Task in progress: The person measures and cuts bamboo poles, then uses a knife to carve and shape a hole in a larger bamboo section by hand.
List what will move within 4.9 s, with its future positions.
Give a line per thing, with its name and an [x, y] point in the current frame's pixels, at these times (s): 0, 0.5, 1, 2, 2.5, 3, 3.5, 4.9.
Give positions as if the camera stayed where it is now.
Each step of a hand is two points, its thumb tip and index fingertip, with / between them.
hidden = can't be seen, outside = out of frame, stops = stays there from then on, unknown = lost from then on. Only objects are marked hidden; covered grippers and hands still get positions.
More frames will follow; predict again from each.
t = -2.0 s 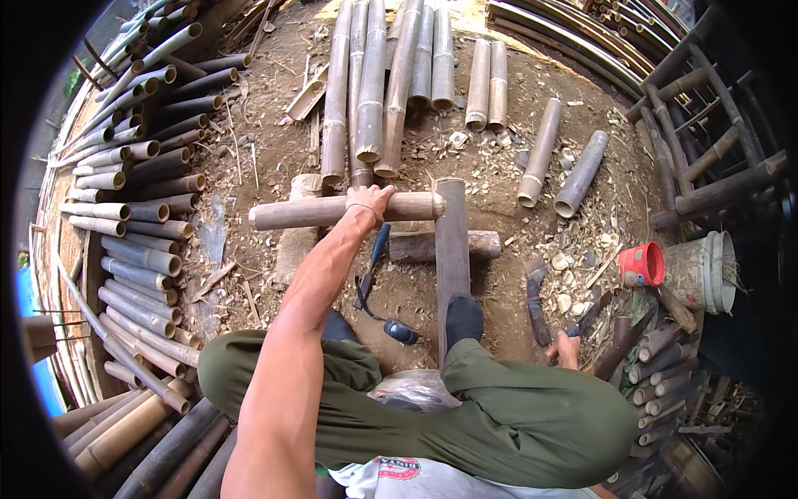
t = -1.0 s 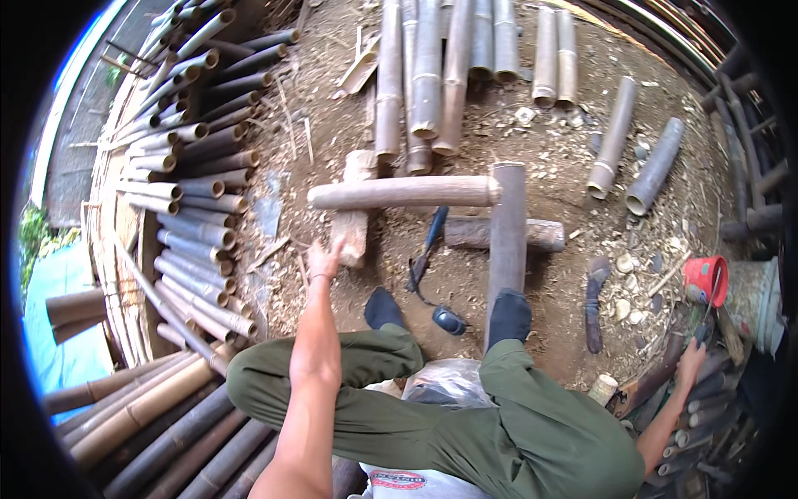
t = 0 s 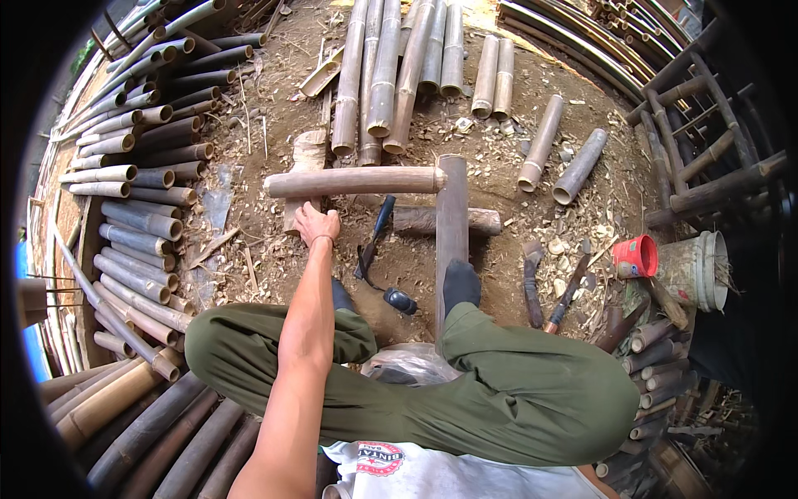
long straight knife: [569, 293] [569, 293] [569, 293] [590, 277] [646, 263] [584, 252] [575, 240] [575, 240]
large dark bamboo section with hole: [451, 235] [443, 266] [445, 243] stops
pale wooden block: [305, 171] [301, 202] [300, 171] stops
blue-handled chisel: [377, 233] [377, 233] [377, 233] [340, 245] stops
long bamboo pole with tan end: [410, 69] [410, 69] [410, 69] [410, 69] [410, 69] [410, 69] [410, 69] [458, 68]
left hand: [329, 213]/[309, 204] [366, 207]/[355, 188] [320, 207]/[315, 205] [320, 256]/[314, 254] [366, 291]/[366, 281] [417, 169]/[416, 156] [365, 144]/[383, 121] [465, 174]/[464, 160]
right hand: [447, 252]/[460, 245] [431, 362]/[451, 344] [463, 317]/[457, 307] [566, 317]/[573, 319] [647, 275]/[647, 290] [566, 294]/[579, 295] [518, 317]/[534, 307] [504, 217]/[487, 212]

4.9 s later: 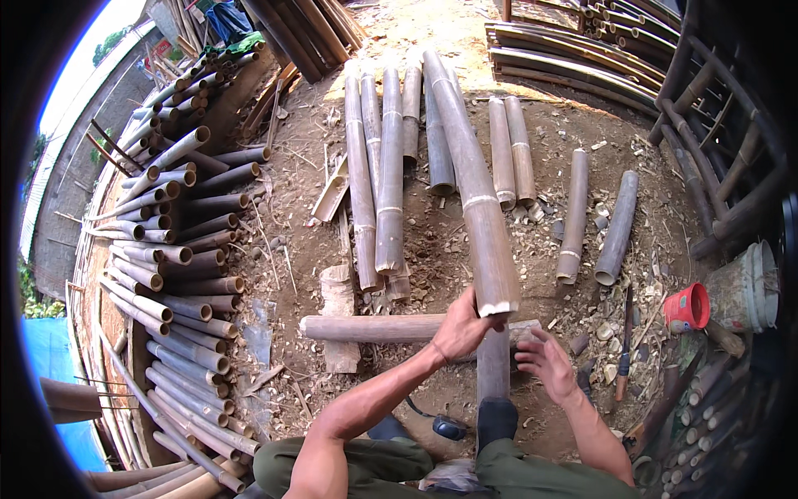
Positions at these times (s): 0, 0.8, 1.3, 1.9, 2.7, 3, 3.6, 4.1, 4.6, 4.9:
long bamboo pole with tan end: [471, 175] [472, 200] [491, 167] [499, 178] [502, 172] [504, 171] [513, 170] stops
long brownish bamboo pole: [359, 175] [359, 175] [350, 170] [347, 176] [335, 174] stops
long gray-brown bamboo pole: [373, 156] [373, 156] [373, 156] [373, 156] [363, 183] [349, 179] [359, 170] [366, 173] stops
left hand: [500, 312]/[497, 291] [475, 301]/[506, 310] [354, 275]/[331, 270] [357, 273]/[340, 278] [366, 275]/[364, 277] [351, 263]/[365, 275] [386, 265]/[363, 266] [392, 264]/[387, 249] [423, 264]/[420, 252] [426, 271]/[416, 261]
right hand: [547, 344]/[531, 332] [491, 383]/[481, 366] [529, 309]/[559, 278] [525, 325]/[554, 296] [530, 305]/[540, 294] [521, 304]/[536, 285] [527, 310]/[544, 295] [532, 312]/[548, 297] stops

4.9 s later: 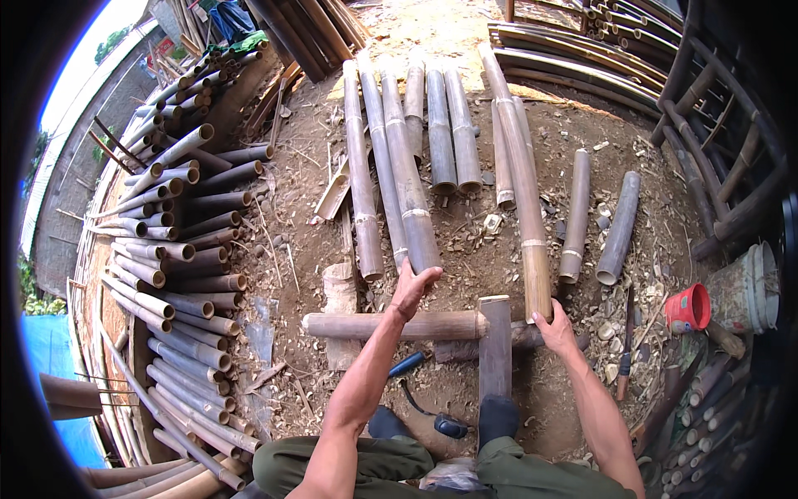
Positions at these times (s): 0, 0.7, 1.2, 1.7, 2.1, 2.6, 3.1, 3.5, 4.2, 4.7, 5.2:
long bamboo pole with tan end: [522, 172] [522, 172] [526, 178] [526, 178] [526, 178] [526, 178] [526, 178] [526, 178] [526, 178] [535, 191] [525, 190]
long brownish bamboo pole: [359, 168] [359, 168] [359, 168] [359, 168] [359, 168] [347, 173] [341, 186] [301, 193] [303, 236] [303, 236] [294, 238]
long gray-brown bamboo pole: [384, 168] [385, 168] [354, 202] [301, 205] [384, 207] [367, 182] [367, 182] [367, 182] [369, 178] [366, 183] [340, 200]
long gray bamboo pole: [405, 172] [388, 185] stops
left hand: [433, 268]/[423, 258] [399, 262]/[390, 240] [370, 300]/[393, 265] [256, 293]/[306, 275] [403, 293]/[422, 300] [374, 256]/[344, 261] [341, 259]/[365, 262] [293, 311]/[268, 302] [374, 297]/[350, 284] [375, 282]/[354, 273] [290, 378]/[283, 375]
right hand: [535, 315]/[550, 298] [536, 315]/[549, 300] [464, 331]/[478, 288] [464, 412]/[469, 382] [478, 406]/[481, 388] [488, 404]/[485, 392] [488, 401]/[485, 389] [487, 397]/[484, 385] [532, 342]/[544, 326] [563, 300]/[544, 296] [573, 314]/[551, 325]

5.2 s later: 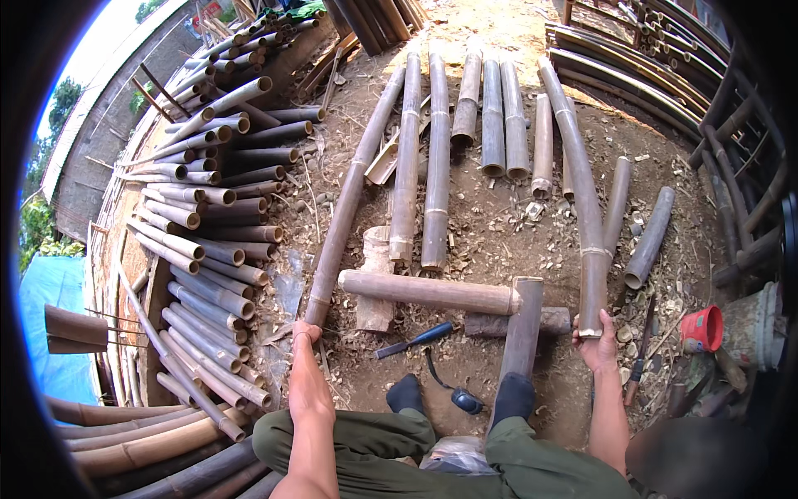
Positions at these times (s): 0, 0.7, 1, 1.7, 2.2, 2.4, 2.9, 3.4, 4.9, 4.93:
long bamboo pole with tan end: [582, 181] [583, 187] [581, 190] [579, 184] [584, 184] [579, 185] [575, 182] [575, 182] [598, 151] [603, 151]
long brownish bamboo pole: [349, 193] [357, 203] [360, 189] [366, 193] stops
long gray-brown bamboo pole: [407, 156] [407, 156] [407, 156] [426, 143] [375, 119] [323, 112] [342, 175] [341, 193] [348, 189] [348, 189]
left hand: [319, 330]/[312, 326] [340, 326]/[320, 320] [329, 302]/[313, 303] [425, 240]/[428, 241] [351, 182]/[343, 186] [275, 173]/[259, 172] [285, 300]/[268, 291] [318, 319]/[309, 318] [577, 177]/[622, 207] [579, 178]/[623, 207]
right hand: [607, 309]/[585, 317] [610, 310]/[588, 318] [606, 311]/[583, 320] [586, 317]/[571, 323] [590, 317]/[573, 325] [589, 316]/[572, 325] [592, 314]/[573, 326] [592, 314]/[578, 323] [609, 342]/[612, 327] [604, 342]/[606, 328]

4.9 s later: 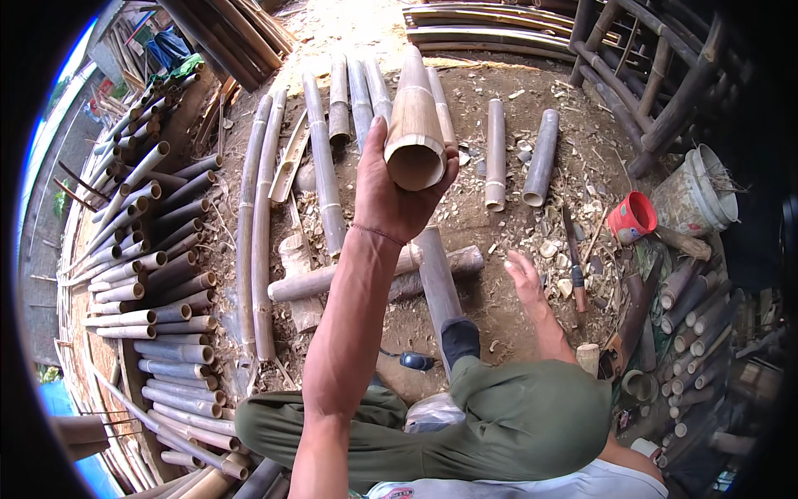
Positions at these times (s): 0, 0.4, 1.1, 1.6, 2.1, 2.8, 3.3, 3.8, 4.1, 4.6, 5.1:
long bamboo pole with tan end: [414, 102] [419, 156] [415, 170] [420, 161] [416, 151] [428, 163] [575, 132] [374, 67] [313, 134] [293, 170] [354, 163]
left hand: [372, 128]/[428, 133] [418, 251]/[457, 253] [442, 268]/[442, 274] [437, 263]/[462, 272] [359, 237]/[443, 219] [405, 230]/[493, 229] [478, 205]/[426, 146] [437, 33]/[380, 10] [238, 106]/[296, 99] [333, 219]/[313, 176] [306, 108]/[320, 110]
right hand: [507, 261]/[507, 250] [438, 221]/[425, 226] [435, 235]/[422, 237] [465, 221]/[428, 235] [441, 165]/[386, 186] [423, 211]/[424, 173] unknown

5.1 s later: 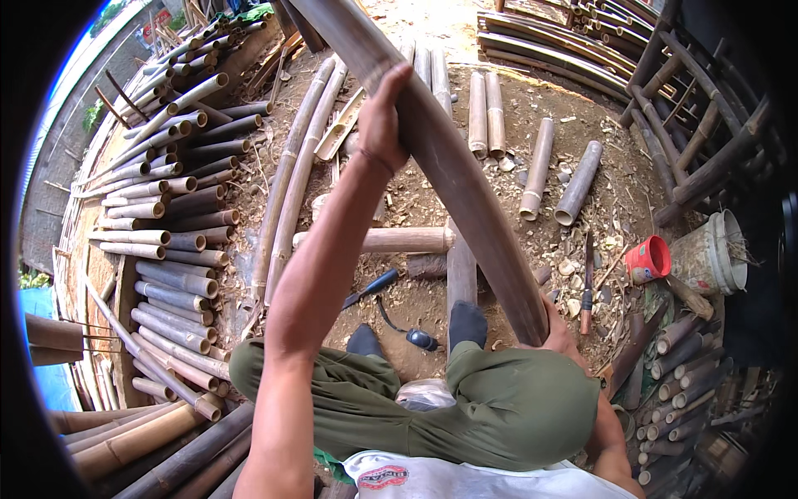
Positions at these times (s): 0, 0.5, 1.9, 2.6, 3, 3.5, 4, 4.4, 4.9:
long bamboo pole with tan end: [426, 131] [465, 171] [423, 164] [436, 160] [438, 146] [423, 108] [451, 134] [482, 213] [462, 133]
left hand: [401, 67]/[406, 76] [503, 236]/[492, 236] [426, 256]/[445, 268] [461, 279]/[457, 277] [443, 227]/[458, 243] [358, 106]/[448, 137] [440, 137]/[469, 163] [493, 216]/[500, 231] [499, 97]/[492, 96]
right hand: [514, 343]/[537, 288] [502, 318]/[516, 279] [445, 312]/[451, 288] [467, 303]/[442, 311] [472, 266]/[436, 287] [483, 163]/[395, 202] [524, 171]/[453, 187] [559, 365]/[527, 363] [496, 339]/[498, 299]

